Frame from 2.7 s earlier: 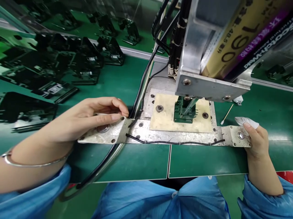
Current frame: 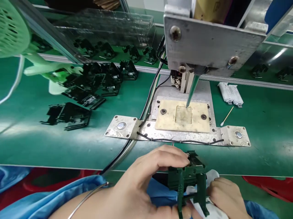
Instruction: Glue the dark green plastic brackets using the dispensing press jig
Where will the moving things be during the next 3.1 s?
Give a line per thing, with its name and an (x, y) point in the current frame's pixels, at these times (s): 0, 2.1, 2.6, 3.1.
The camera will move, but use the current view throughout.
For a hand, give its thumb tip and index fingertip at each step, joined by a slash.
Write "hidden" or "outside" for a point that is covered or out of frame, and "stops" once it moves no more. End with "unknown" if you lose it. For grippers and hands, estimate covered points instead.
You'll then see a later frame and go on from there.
white wiping cloth: (208, 195) (240, 124) stops
right hand: (200, 194)/(208, 210) (233, 119)/(227, 126) (236, 118)/(228, 125) (233, 121)/(230, 129)

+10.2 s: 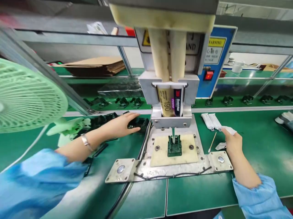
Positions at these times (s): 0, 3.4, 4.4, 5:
dark green plastic bracket: hidden hidden (141, 133) (175, 146)
white wiping cloth: (228, 133) hidden (239, 161) (238, 161)

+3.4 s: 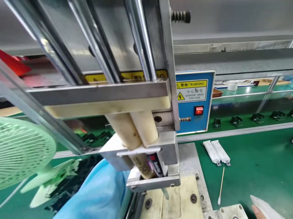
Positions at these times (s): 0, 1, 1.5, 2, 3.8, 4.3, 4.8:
dark green plastic bracket: hidden (129, 184) (174, 196) (174, 199) stops
white wiping cloth: hidden (269, 218) (267, 217) (251, 218) (252, 214) stops

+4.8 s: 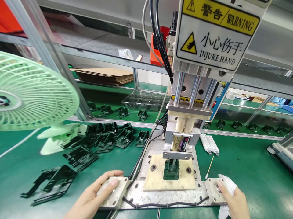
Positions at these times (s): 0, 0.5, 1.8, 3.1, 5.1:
dark green plastic bracket: (171, 170) (171, 170) (171, 170) outside hidden
white wiping cloth: (228, 190) (229, 190) (234, 192) outside hidden
right hand: (219, 181)/(219, 180) (219, 182)/(220, 181) (223, 185)/(227, 181) outside unknown

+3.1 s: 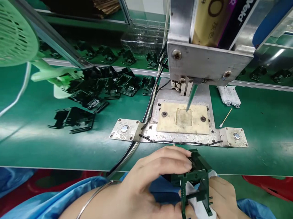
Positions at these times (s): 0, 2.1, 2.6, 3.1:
white wiping cloth: (201, 201) hidden hidden (242, 141)

